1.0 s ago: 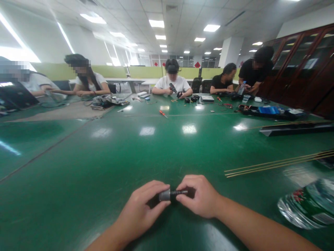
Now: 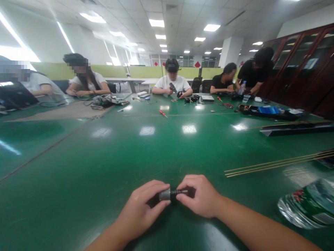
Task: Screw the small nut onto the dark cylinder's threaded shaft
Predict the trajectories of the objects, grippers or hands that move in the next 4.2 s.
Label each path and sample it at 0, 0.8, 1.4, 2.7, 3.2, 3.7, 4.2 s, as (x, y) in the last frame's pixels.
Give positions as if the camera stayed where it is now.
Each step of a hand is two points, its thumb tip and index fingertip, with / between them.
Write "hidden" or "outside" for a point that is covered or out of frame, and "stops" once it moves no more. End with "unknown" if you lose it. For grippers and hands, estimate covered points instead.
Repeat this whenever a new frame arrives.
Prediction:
dark cylinder with threaded shaft: (167, 195) (165, 193) (164, 191) (163, 189) stops
small nut: (177, 192) (177, 190) (179, 188) (181, 186) stops
left hand: (166, 200)/(171, 190) (164, 198)/(168, 188) (163, 197)/(167, 186) (162, 196)/(165, 185) stops
right hand: (179, 198)/(178, 195) (180, 195)/(179, 193) (181, 192)/(180, 191) (183, 190)/(183, 189) stops

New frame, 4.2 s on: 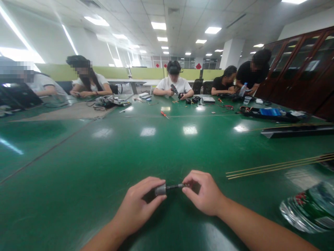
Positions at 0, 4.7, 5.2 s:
right hand: (185, 190)/(184, 189) (180, 216)/(175, 205) (180, 217)/(175, 205)

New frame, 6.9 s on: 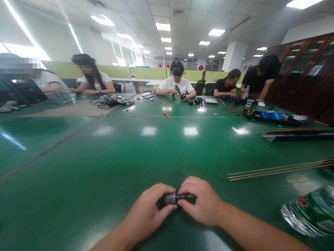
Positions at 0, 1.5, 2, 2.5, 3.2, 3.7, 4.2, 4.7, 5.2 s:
dark cylinder with threaded shaft: (172, 199) (171, 199) (171, 199) (170, 198) (169, 198) (168, 197) (168, 196) (167, 195) (166, 194)
left hand: (173, 205)/(175, 197) (170, 204)/(174, 195) (170, 204)/(173, 195) (169, 203)/(173, 195) (168, 202)/(172, 194) (167, 201)/(171, 193) (166, 201)/(170, 193) (166, 200)/(169, 191) (165, 199)/(168, 190)
right hand: (182, 203)/(179, 200) (182, 204)/(181, 201) (182, 203)/(181, 201) (182, 202)/(182, 200) (182, 201)/(182, 199) (182, 200)/(182, 198) (183, 199)/(183, 198) (184, 198)/(183, 196) (184, 196)/(184, 195)

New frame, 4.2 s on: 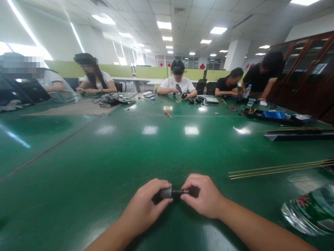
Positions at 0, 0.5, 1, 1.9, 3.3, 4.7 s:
dark cylinder with threaded shaft: (169, 193) (168, 192) (166, 191) (165, 191) (164, 190) (162, 187)
left hand: (167, 198)/(171, 190) (167, 197)/(170, 189) (166, 196)/(168, 188) (164, 195)/(167, 187) (163, 195)/(166, 185) (162, 193)/(163, 183)

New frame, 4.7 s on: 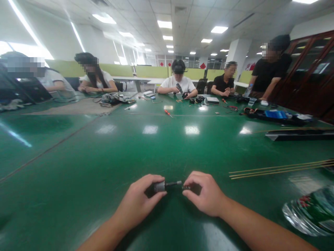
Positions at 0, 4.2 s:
dark cylinder with threaded shaft: (163, 186) (123, 183)
left hand: (162, 192)/(164, 183) (141, 186)/(137, 174)
right hand: (185, 192)/(185, 191) (181, 224)/(176, 207)

